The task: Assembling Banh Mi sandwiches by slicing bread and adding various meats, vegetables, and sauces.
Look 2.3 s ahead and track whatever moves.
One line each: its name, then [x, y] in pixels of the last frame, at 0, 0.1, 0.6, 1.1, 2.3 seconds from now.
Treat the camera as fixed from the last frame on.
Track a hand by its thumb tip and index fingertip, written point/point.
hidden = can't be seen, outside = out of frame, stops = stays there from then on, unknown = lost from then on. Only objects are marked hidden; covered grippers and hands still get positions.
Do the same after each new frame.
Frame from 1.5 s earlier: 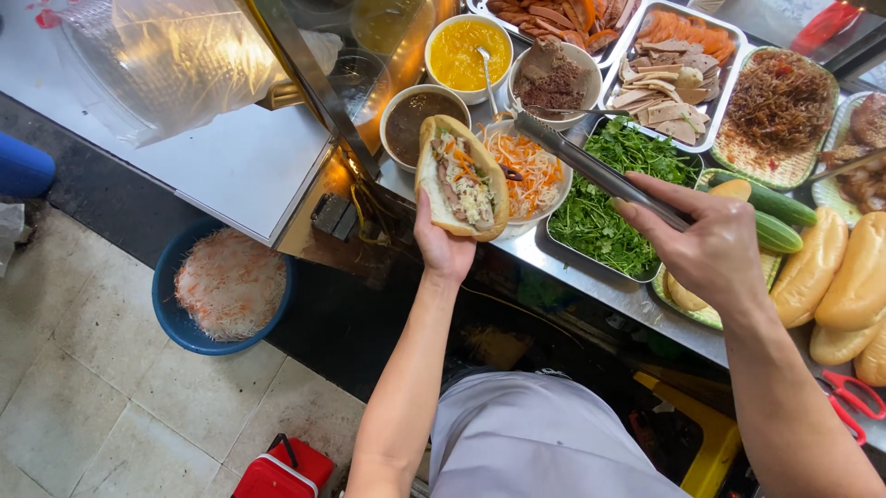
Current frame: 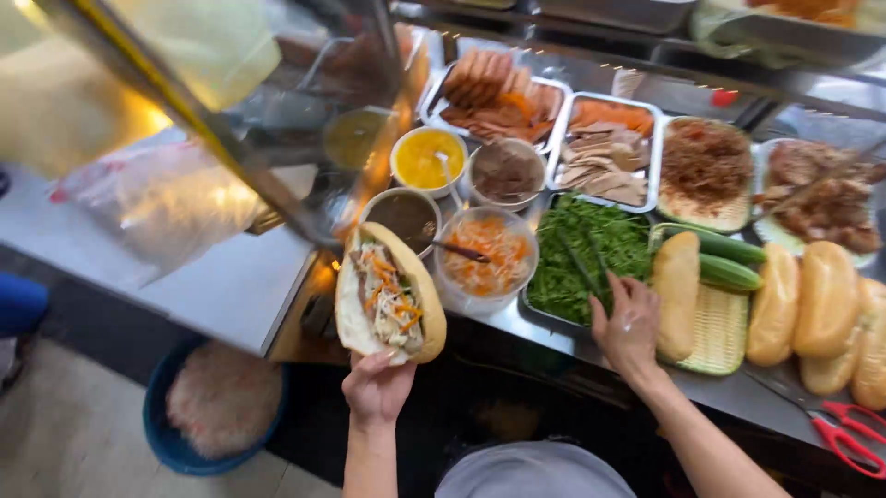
filled banh mi sandwich: [389, 295] [369, 306] [352, 316] [365, 301] [375, 282]
metal ladle with brown handle: [439, 243] [439, 243] [412, 220] [443, 196] [445, 210]
left hand: [383, 358]/[372, 296] [366, 373]/[357, 308] [343, 373]/[352, 314] [349, 355]/[364, 299] [352, 352]/[370, 278]
right hand: [588, 299]/[606, 272] [533, 298]/[549, 259] [426, 228]/[426, 218] [483, 190]/[483, 187] [530, 216]/[516, 216]

